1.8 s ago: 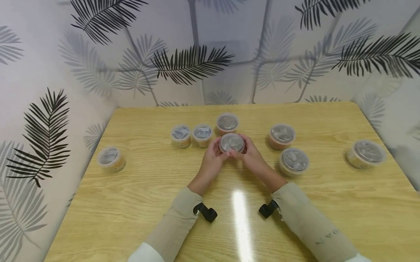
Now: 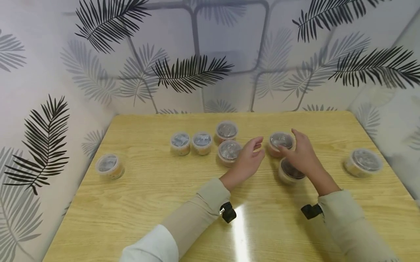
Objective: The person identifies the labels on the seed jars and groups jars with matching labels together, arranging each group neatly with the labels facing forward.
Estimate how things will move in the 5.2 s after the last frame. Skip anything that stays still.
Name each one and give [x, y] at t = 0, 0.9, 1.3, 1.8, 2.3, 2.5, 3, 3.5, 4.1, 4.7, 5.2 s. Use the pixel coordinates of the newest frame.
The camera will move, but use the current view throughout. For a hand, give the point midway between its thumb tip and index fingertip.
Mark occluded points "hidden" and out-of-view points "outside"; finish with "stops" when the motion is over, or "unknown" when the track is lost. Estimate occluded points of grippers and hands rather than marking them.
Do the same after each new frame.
orange-red seed jar with gray lid: [280, 144] [278, 143] [279, 139] [277, 131] [262, 136] [260, 137] [262, 139] [261, 141] [259, 144] [258, 146] [257, 147]
left hand: [260, 142] [263, 138] [265, 135] [259, 127] [249, 127] [248, 129] [250, 134] [250, 137] [249, 139] stops
right hand: [281, 136] [276, 140] [276, 136] [278, 129] [267, 130] [266, 131] [266, 135] [264, 137] [261, 139] [260, 140] [258, 141]

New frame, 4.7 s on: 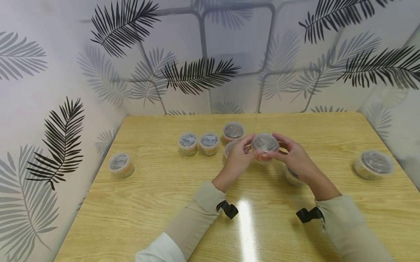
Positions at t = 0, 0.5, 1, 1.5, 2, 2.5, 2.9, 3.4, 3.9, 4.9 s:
pale yellow seed jar with gray lid: [292, 176] [292, 176] [292, 176] [292, 176] [292, 176] [292, 176] [292, 176] [300, 170] [301, 170] [276, 170]
left hand: [256, 141] [256, 142] [257, 142] [258, 144] [257, 144] [260, 141] [275, 152] [285, 161] [286, 161] [263, 163]
right hand: [266, 141] [265, 142] [264, 143] [263, 145] [264, 145] [267, 140] [284, 144] [300, 161] [298, 166] [282, 169]

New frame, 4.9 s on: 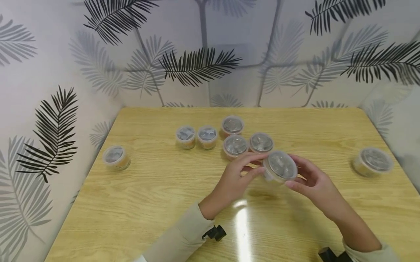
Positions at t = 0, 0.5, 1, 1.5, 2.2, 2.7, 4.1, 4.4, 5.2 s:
pale yellow seed jar with gray lid: [279, 168] [262, 172] [259, 176] [257, 176] [256, 181] [255, 180] [253, 183] [253, 182] [252, 172]
left hand: [263, 160] [249, 160] [246, 163] [242, 163] [247, 169] [243, 164] [248, 170] [247, 169] [238, 160]
right hand: [282, 166] [271, 169] [270, 171] [269, 168] [258, 173] [263, 170] [252, 173] [253, 172] [262, 164]

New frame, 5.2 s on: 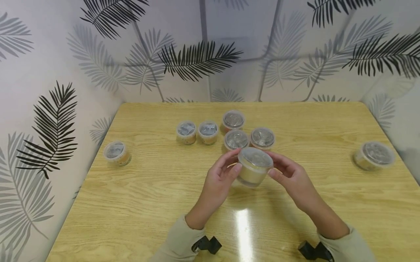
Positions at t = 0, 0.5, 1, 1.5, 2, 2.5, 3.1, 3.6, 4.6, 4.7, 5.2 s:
pale yellow seed jar with gray lid: [253, 167] [251, 169] [252, 172] [254, 167] [268, 172] [289, 177] [310, 179] [322, 175] [348, 160] [348, 160] [352, 159]
left hand: [239, 156] [240, 156] [244, 157] [241, 157] [259, 166] [277, 169] [298, 173] [309, 169] [331, 155] [333, 155] [335, 153]
right hand: [263, 159] [258, 159] [256, 161] [265, 161] [270, 165] [290, 168] [306, 175] [317, 170] [339, 156] [340, 156] [343, 154]

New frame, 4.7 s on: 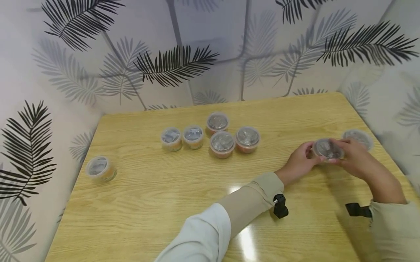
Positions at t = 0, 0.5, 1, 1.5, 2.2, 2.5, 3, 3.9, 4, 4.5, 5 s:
orange-red seed jar with gray lid: [217, 124] [217, 124] [217, 124] [217, 124] [217, 124] [217, 122] [218, 120] [232, 117] [233, 121] [231, 140] [233, 142]
left hand: [314, 147] [316, 145] [300, 143] [233, 118] [210, 120] [212, 122] [215, 120] [225, 113] [226, 115] [223, 129] [220, 133]
right hand: [321, 148] [323, 145] [322, 138] [271, 129] [233, 118] [228, 122] [224, 122] [236, 113] [237, 116] [238, 130] [244, 137]

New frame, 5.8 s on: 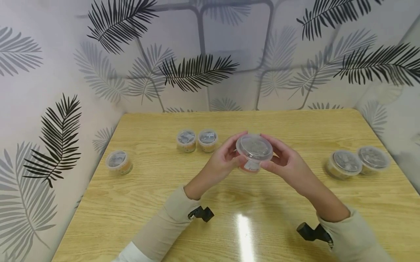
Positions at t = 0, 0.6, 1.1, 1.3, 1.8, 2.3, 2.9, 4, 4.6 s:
orange-red seed jar with gray lid: [253, 151] [253, 151] [253, 156] [253, 156] [253, 154] [254, 157] [254, 157] [256, 161] [255, 157]
right hand: [258, 147] [262, 147] [259, 151] [260, 150] [263, 148] [260, 151] [262, 151] [262, 154] [266, 153]

